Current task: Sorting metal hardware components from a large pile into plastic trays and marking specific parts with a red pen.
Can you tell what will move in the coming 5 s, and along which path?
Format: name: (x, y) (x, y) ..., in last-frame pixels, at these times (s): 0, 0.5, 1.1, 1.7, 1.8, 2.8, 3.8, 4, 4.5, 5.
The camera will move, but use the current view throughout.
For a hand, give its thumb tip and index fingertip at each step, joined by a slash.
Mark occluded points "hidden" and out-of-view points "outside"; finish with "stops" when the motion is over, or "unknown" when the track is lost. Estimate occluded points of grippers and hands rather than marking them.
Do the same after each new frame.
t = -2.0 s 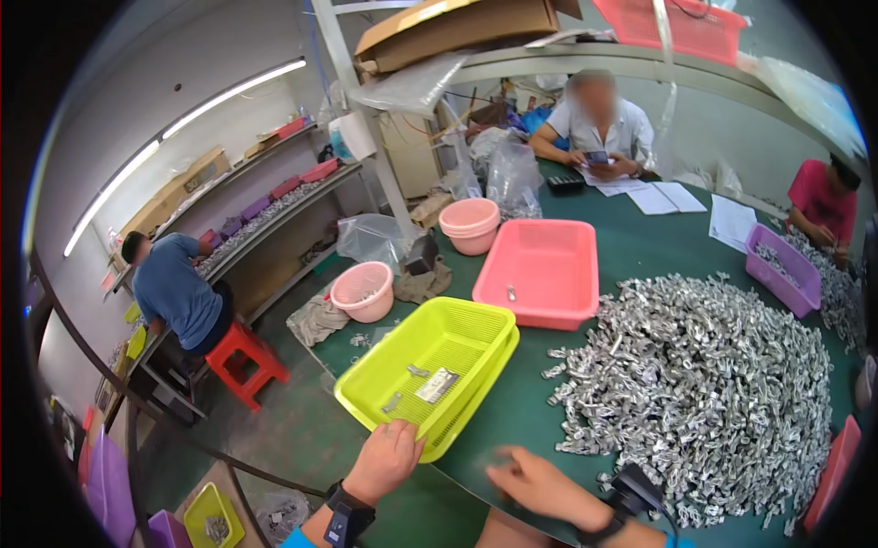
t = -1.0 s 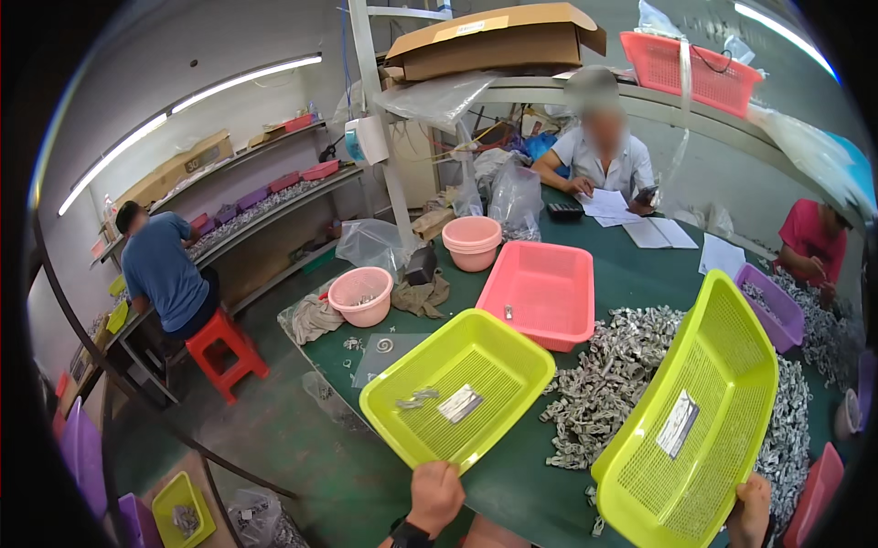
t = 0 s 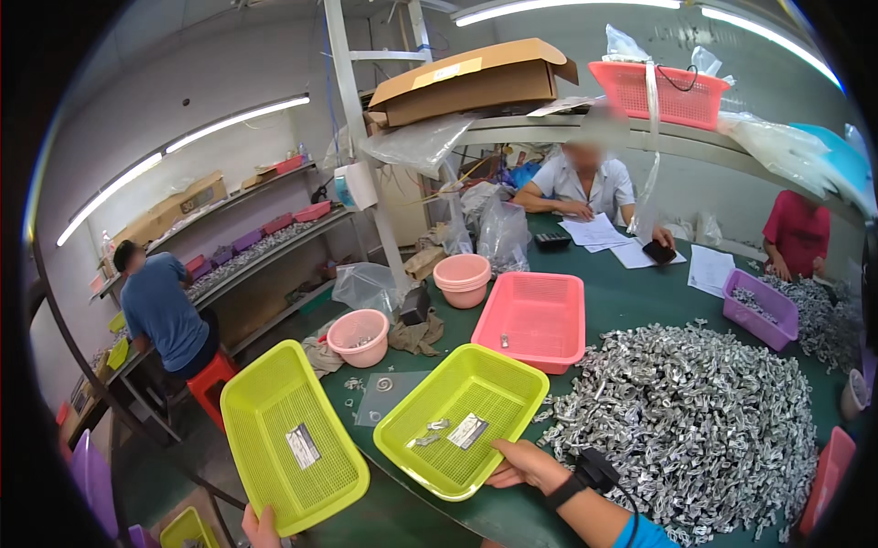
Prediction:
lime green mesh tray with a label and a few metal parts: (461, 418) (482, 380) (487, 381) (487, 381) (487, 381) (486, 385) (472, 352) (485, 344) stops
empty lime green mesh tray with a label: (294, 437) (331, 434) (370, 450) (368, 432) (368, 431) (360, 454) (364, 450) (368, 448) (408, 425) (430, 426)
large pink mesh tray: (531, 319) (531, 319) (549, 290) (575, 286) (574, 284) (544, 301) stops
left hand: (271, 507)/(273, 500) (296, 500)/(299, 492) (324, 501)/(327, 499) (332, 494)/(333, 493) (332, 495)/(333, 494) (320, 513)/(322, 508) (324, 512)/(325, 506) (327, 511)/(328, 504) (386, 493)/(384, 500) (421, 500)/(420, 505)
right hand: (494, 441)/(493, 451) (512, 403)/(503, 407) (575, 340)/(578, 333) (588, 307)/(585, 301) (571, 319)/(570, 312) (521, 437)/(506, 434) (491, 397)/(493, 397) (493, 397)/(498, 396) (550, 327)/(562, 303) (541, 337)/(541, 330)

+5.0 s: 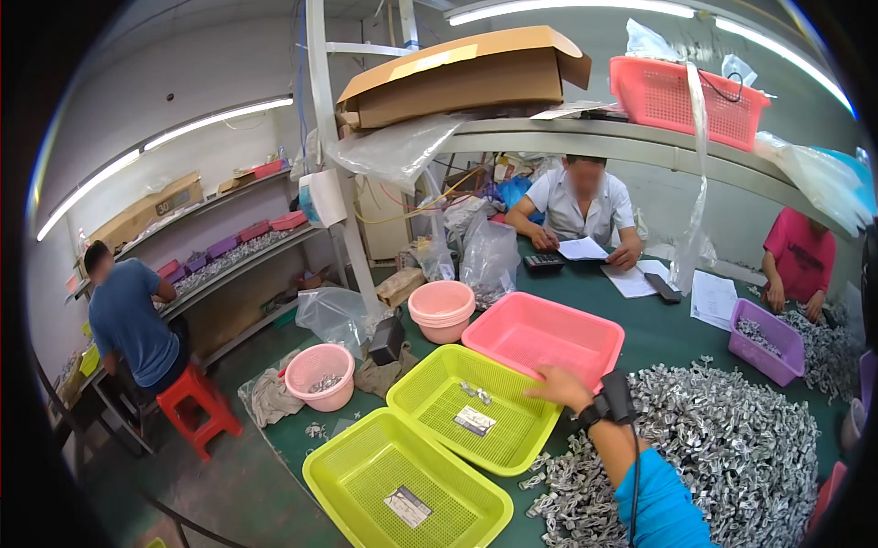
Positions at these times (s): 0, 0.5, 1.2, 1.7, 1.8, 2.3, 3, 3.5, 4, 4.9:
empty lime green mesh tray with a label: (406, 493) (396, 506) (384, 510) stops
large pink mesh tray: (543, 341) (530, 355) (535, 357) (538, 353) (530, 358) (527, 349) (530, 341) (521, 357) (530, 358) (530, 358)
right hand: (536, 383)/(536, 375) (529, 404)/(526, 392) (491, 429)/(490, 425) (562, 394)/(566, 393) (554, 401)/(560, 402) (601, 351)/(610, 347) (606, 341)/(616, 334) (599, 377)/(608, 369) outside outside

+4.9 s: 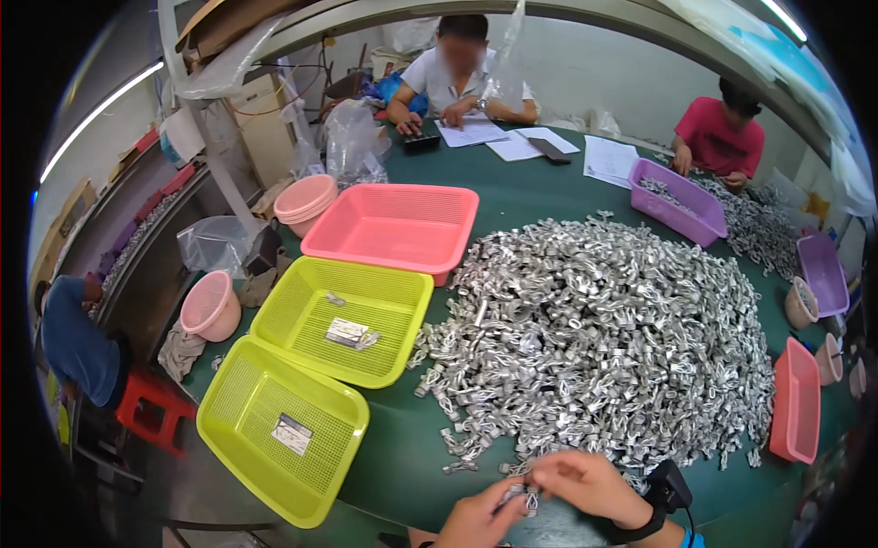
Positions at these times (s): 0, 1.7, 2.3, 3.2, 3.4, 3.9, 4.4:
small bunch of silver metal parts: (521, 496) (536, 513) (536, 516) (487, 507) (495, 506) (493, 510) (495, 527)
looped silver metal part: hidden hidden hidden (535, 489) (533, 496) (540, 509) hidden
left hand: (522, 501)/(523, 478) (532, 531)/(543, 495) (534, 525)/(536, 507) (517, 507)/(514, 493) (524, 506)/(521, 492) (521, 500)/(525, 497) (528, 522)/(527, 511)
right hand: (540, 478)/(538, 465) (546, 499)/(534, 491) (553, 504)/(540, 498) (546, 478)/(543, 474) (554, 496)/(555, 491) (564, 477)/(566, 462) (536, 524)/(531, 505)

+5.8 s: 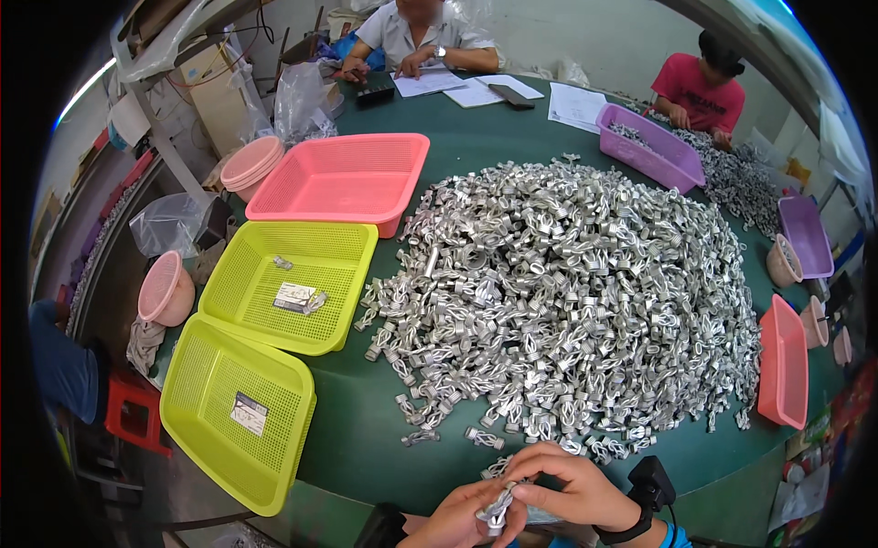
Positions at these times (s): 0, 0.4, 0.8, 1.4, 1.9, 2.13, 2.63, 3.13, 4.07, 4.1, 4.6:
small bunch of silver metal parts: (494, 511) (484, 507) (473, 497) (482, 492) (472, 490) (469, 489) (471, 483) (462, 481) (483, 499) (483, 499) (470, 490)
looped silver metal part: hidden hidden (536, 430) (523, 475) (515, 476) (514, 477) (507, 477) hidden hidden hidden hidden
looped silver metal part: hidden hidden hidden hidden hidden hidden hidden (550, 442) (528, 474) (528, 474) (513, 477)
left hand: (491, 475)/(523, 506) (495, 483)/(514, 479) (489, 486)/(495, 483) (513, 485)/(512, 465) (496, 480)/(499, 457) (496, 477)/(498, 456) (490, 470)/(499, 455) (465, 469)/(472, 447) (507, 485)/(507, 466) (507, 487)/(511, 466) (495, 476)/(499, 461)
right hand: (520, 491)/(509, 482) (547, 454)/(547, 439) (536, 442)/(542, 420) (545, 468)/(521, 472) (542, 483)/(529, 470) (537, 493)/(530, 467) (528, 501)/(524, 481) (543, 450)/(546, 432) (554, 456)/(536, 460) (551, 458)/(535, 460) (540, 491)/(532, 472)

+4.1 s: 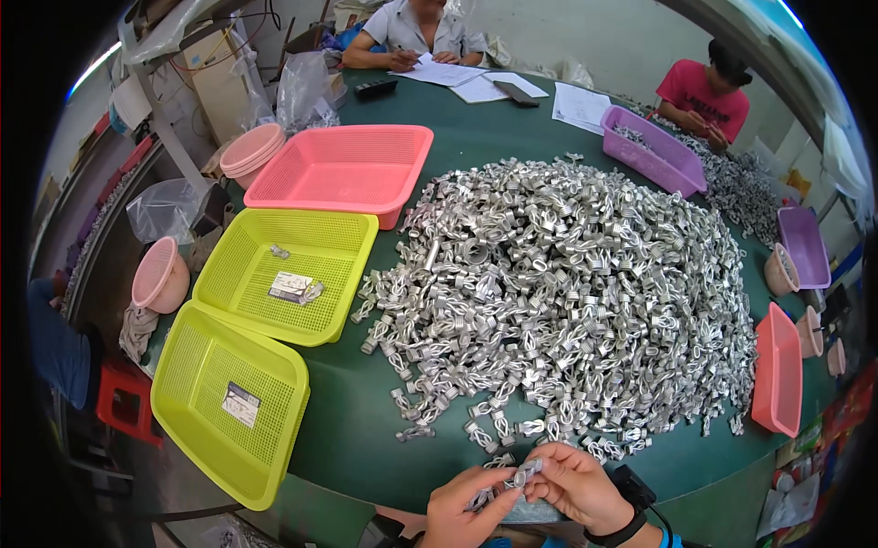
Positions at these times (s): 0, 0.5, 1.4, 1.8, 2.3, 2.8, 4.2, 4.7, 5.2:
small bunch of silver metal parts: (479, 499) (465, 489) (465, 492) (467, 492) (474, 494) (482, 504) (454, 484) (434, 485) (443, 474)
looped silver metal part: (524, 474) (509, 476) (510, 483) (515, 485) (508, 496) (512, 488) hidden hidden hidden
left hand: (503, 487)/(508, 465) (491, 476)/(495, 460) (489, 477)/(499, 462) (493, 481)/(501, 458) (494, 479)/(507, 466) (487, 472)/(501, 469) (484, 473)/(486, 462) (461, 476)/(462, 467) (470, 466)/(476, 460)
right hand: (547, 458)/(531, 459) (536, 491)/(528, 472) (529, 505)/(527, 483) (529, 504)/(532, 478) (524, 511)/(528, 495) (520, 508)/(521, 487) (529, 464)/(523, 442) (506, 433)/(507, 414) (645, 502)/(637, 500)

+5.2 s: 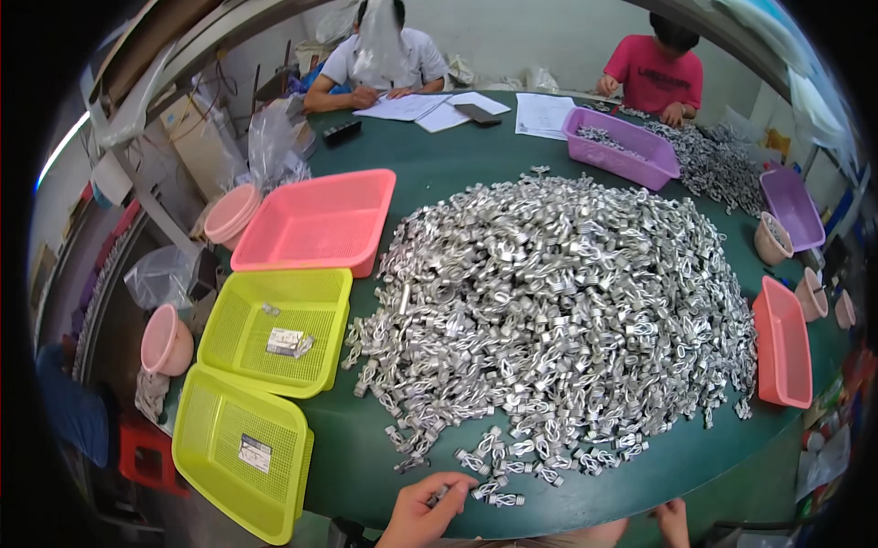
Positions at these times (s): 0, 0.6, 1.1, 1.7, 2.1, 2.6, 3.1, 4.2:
small bunch of silver metal parts: (439, 495) (291, 312) stops
left hand: (463, 486)/(470, 480) (271, 325)/(262, 318) (590, 364)/(592, 334) (592, 403)/(589, 366) (647, 343)/(650, 306) (571, 414)/(575, 388) (627, 392)/(634, 352) (594, 491)/(600, 487)
right hand: (660, 500)/(652, 499) (714, 436)/(708, 433) (709, 428)/(703, 425) (715, 427)/(709, 425) (718, 428)/(711, 426) (722, 429)/(715, 427) (735, 462)/(729, 460) (652, 423)/(663, 418)

